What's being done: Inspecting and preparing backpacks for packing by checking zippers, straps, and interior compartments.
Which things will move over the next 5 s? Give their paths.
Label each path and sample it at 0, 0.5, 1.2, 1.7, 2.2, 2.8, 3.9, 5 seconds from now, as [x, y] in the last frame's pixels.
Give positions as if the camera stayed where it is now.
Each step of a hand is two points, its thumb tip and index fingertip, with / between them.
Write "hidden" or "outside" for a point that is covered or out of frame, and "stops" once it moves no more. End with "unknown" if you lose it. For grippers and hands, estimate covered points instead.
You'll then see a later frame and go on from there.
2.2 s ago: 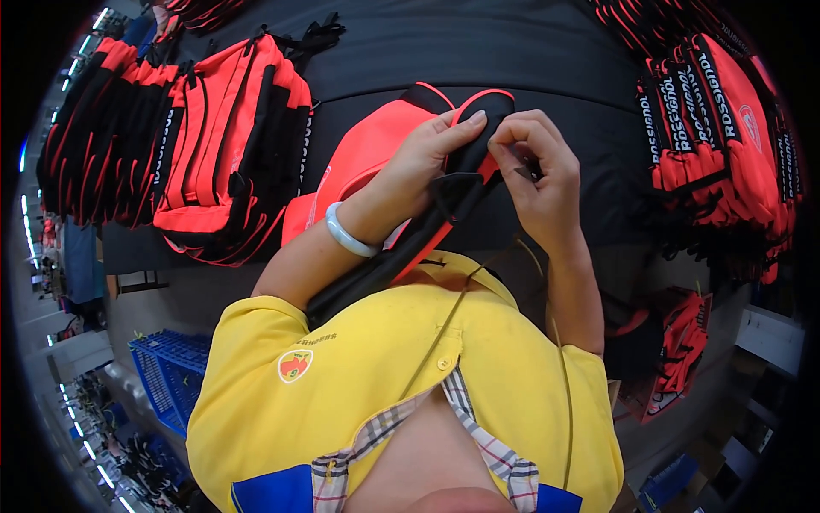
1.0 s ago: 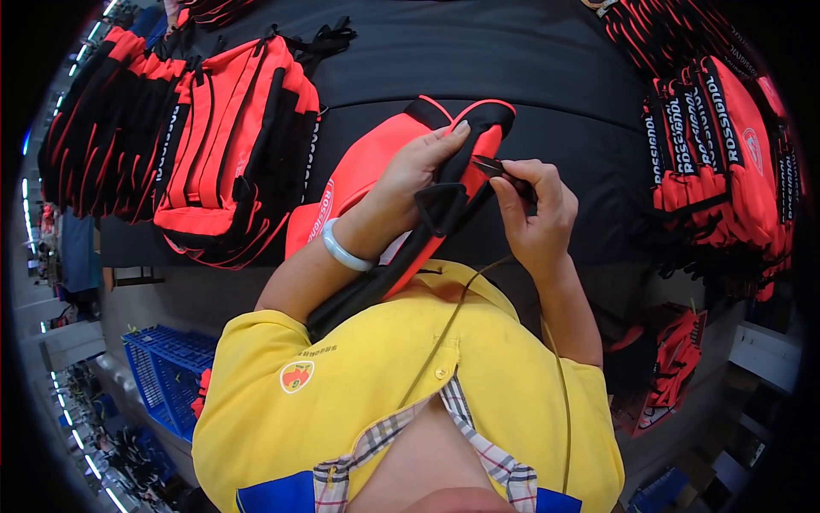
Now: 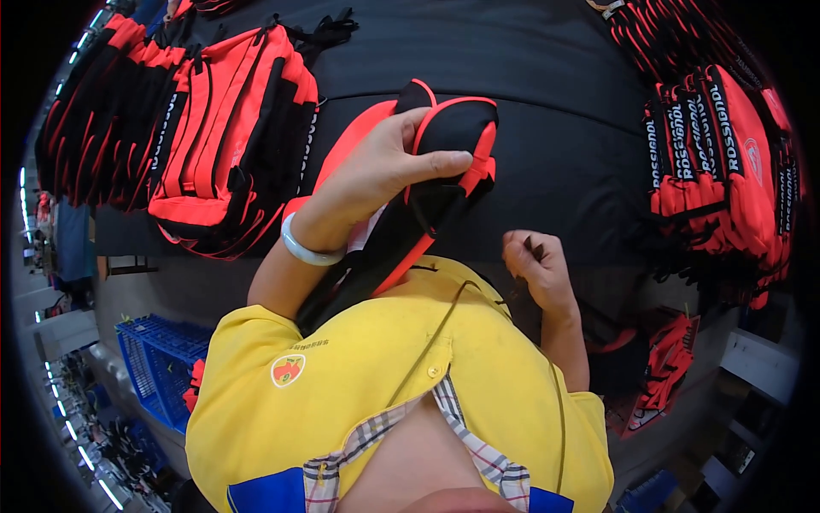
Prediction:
red and black backpack: [400, 199] [400, 203] [394, 201] [382, 200] [386, 200] [393, 198] [382, 203] [378, 198]
black thread snips on a cord: [534, 250] [528, 200] [525, 201] [594, 225] [509, 195] [505, 227] [511, 194] [591, 233]
left hand: [470, 156]/[471, 132] [465, 140]/[476, 140] [452, 135]/[459, 149] [455, 133]/[459, 147] [461, 136]/[457, 143] [456, 135]/[453, 141] [454, 149]/[460, 140] [454, 146]/[463, 142]
right hand: [506, 257]/[508, 261] [482, 184]/[491, 171] [473, 186]/[486, 169] [554, 207]/[533, 221] [479, 167]/[486, 165] [464, 211]/[465, 174] [475, 166]/[477, 161] [542, 196]/[538, 200]

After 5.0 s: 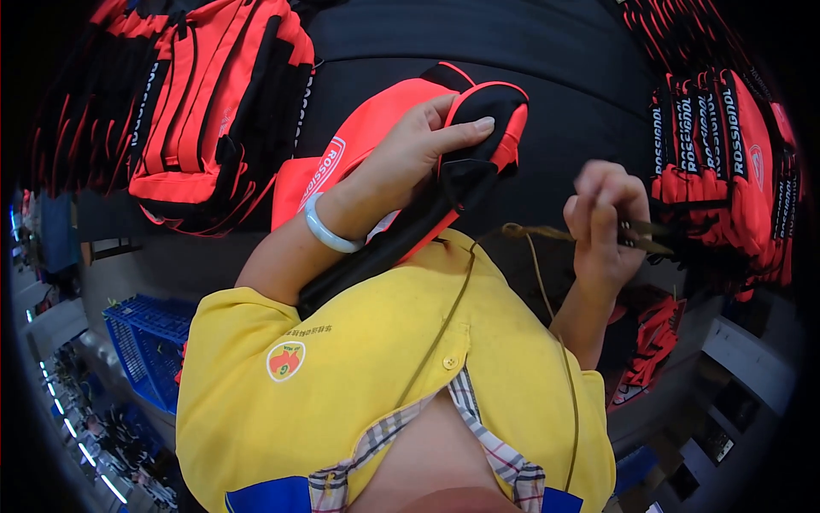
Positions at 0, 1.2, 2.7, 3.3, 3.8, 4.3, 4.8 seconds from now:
red and black backpack: [400, 173] [409, 165] [415, 168] [411, 149] [412, 149] [405, 169] [403, 170]
black thread snips on a cord: [632, 235] hidden [558, 205] [529, 168] [549, 165] [542, 167] [539, 205]
left hand: [492, 123]/[497, 118] [447, 91]/[463, 98] [493, 125]/[499, 124] [459, 98]/[467, 99] [470, 101]/[475, 103] [481, 112]/[487, 115] [482, 113]/[488, 116]
right hand: [587, 190]/[581, 193] [527, 255]/[530, 259] [510, 175]/[523, 163] [521, 145]/[518, 125] [509, 148]/[508, 146] [497, 146]/[506, 142] [492, 187]/[498, 158]

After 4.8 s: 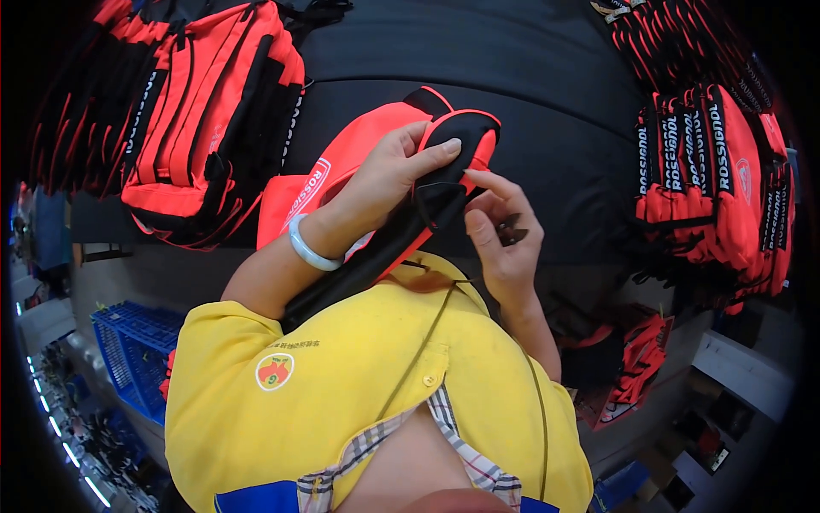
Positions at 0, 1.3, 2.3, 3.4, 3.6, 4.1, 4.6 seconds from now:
red and black backpack: [378, 195] [382, 203] [648, 227] [534, 107] [543, 108] [551, 100] [453, 129]
black thread snips on a cord: [510, 231] [535, 224] hidden hidden hidden hidden hidden
left hand: [456, 140]/[464, 143] [458, 157]/[467, 159] [614, 258]/[580, 242] outside outside [441, 43]/outside [399, 119]/[374, 74]
right hand: [463, 213]/[471, 184] [494, 189]/[503, 189] [631, 216]/[637, 208] [674, 167]/[657, 153] [675, 165]/[661, 150] [690, 150]/[684, 133] [691, 88]/[683, 80]

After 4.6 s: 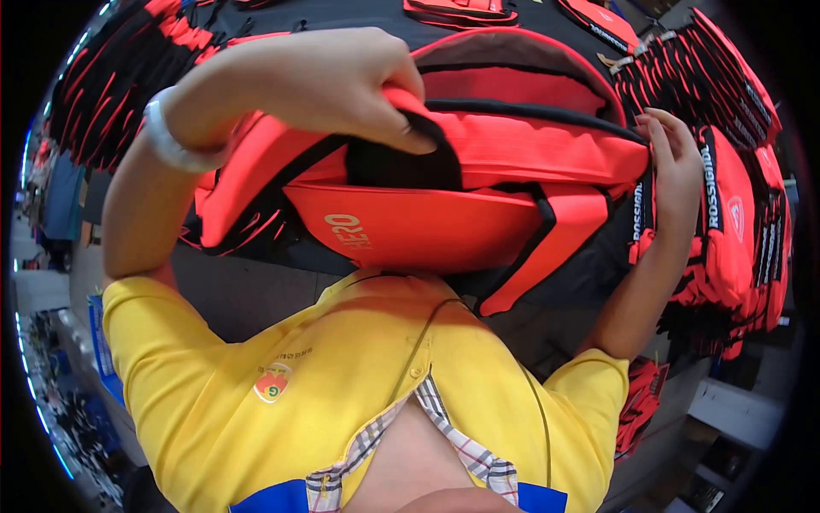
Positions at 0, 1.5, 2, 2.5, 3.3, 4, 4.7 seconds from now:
red and black backpack: [442, 167] [415, 204] [427, 233] [414, 223] [423, 229] [423, 245] [423, 247]
black thread snips on a cord: hidden hidden hidden hidden [620, 322] [470, 217] [468, 219]
left hand: [399, 155]/[383, 119] [417, 149]/[415, 156] [437, 178]/[443, 184] [412, 170]/[416, 160] [427, 202]/[434, 193] [422, 230]/[446, 221] [422, 224]/[444, 218]
right hand: [657, 122]/[651, 117] [457, 274]/[456, 253] [463, 215]/[464, 202] [476, 321]/[461, 326] [608, 321]/[609, 307] [478, 229]/[489, 208] [472, 229]/[482, 210]

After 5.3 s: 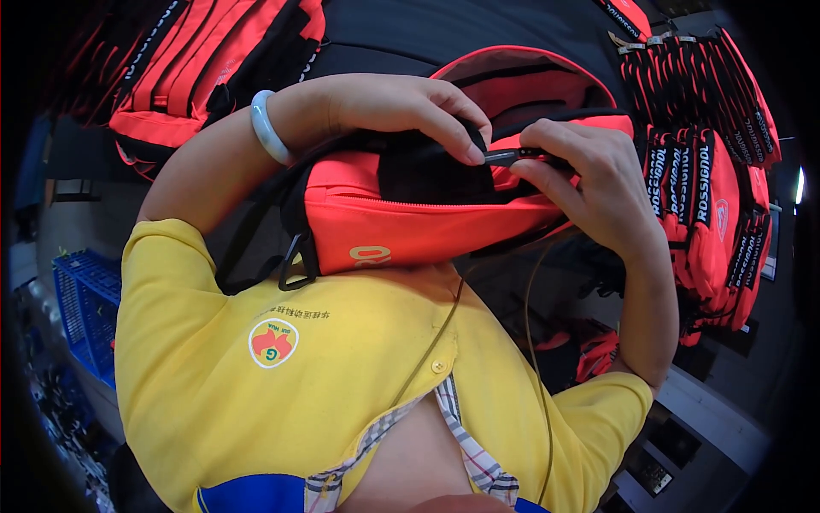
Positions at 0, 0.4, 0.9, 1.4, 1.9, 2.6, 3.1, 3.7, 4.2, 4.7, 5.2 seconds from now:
red and black backpack: [455, 180] [455, 175] [460, 163] [485, 105] [465, 107] [502, 118] [535, 178] [527, 194] [520, 177] [534, 180] [524, 187]
black thread snips on a cord: [523, 156] [522, 153] [528, 133] [606, 141] [567, 157] hidden hidden hidden hidden hidden hidden
left hand: [478, 166]/[475, 165] [478, 161]/[476, 165] [495, 138]/[497, 138] [334, 118]/[337, 115] [130, 384]/[197, 338] [486, 111]/[502, 91] [477, 225]/[520, 227] [496, 287]/[507, 276] [532, 280]/[556, 245] [532, 264]/[542, 244] [532, 272]/[546, 255]
right hand: [519, 169]/[534, 149] [521, 165]/[534, 147] [526, 145]/[540, 126] [582, 141]/[597, 128] [568, 167]/[560, 163] [549, 203]/[622, 181] [597, 108]/[598, 131] [582, 119]/[584, 144] [588, 97]/[581, 119] [619, 146]/[626, 144] [562, 231]/[574, 230]

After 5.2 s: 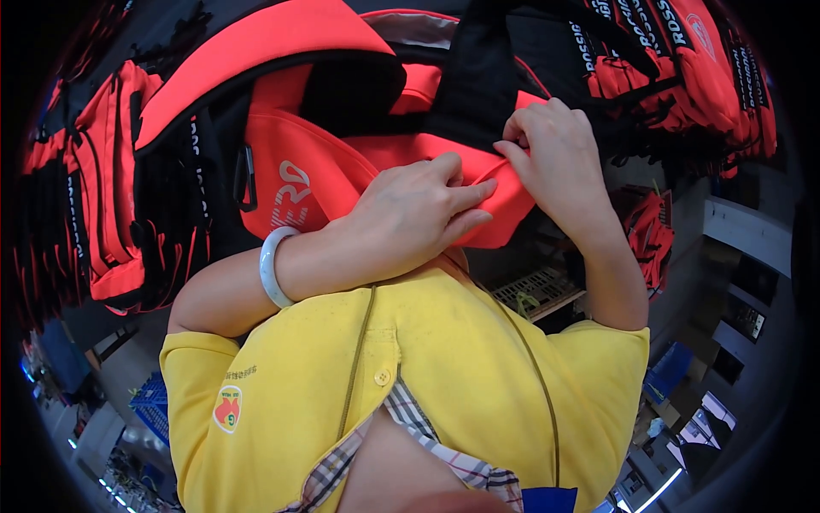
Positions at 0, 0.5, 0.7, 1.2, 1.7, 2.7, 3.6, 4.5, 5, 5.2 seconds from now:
red and black backpack: [397, 135] [378, 129] [319, 132] [293, 131] [283, 140] [270, 146] [238, 167] [303, 153] [266, 162] [260, 159]
black thread snips on a cord: hidden hidden hidden hidden hidden [454, 118] [442, 105] [502, 223] [505, 196] [508, 193]
left hand: [477, 217]/[489, 186] [452, 194]/[470, 151] [389, 115]/[392, 69] [402, 96]/[399, 83] [376, 70]/[366, 72] [365, 90]/[363, 86] [317, 152]/[313, 134] [307, 233]/[289, 181] [270, 221]/[253, 181] [233, 212]/[212, 173]
right hand: [500, 142]/[514, 133] [547, 157]/[530, 144] [496, 123]/[482, 143] [496, 148]/[493, 133] [473, 253]/[431, 248] [458, 132]/[488, 120] [428, 129]/[417, 89] [517, 233]/[478, 212] [528, 192]/[491, 190] [528, 192]/[489, 188]

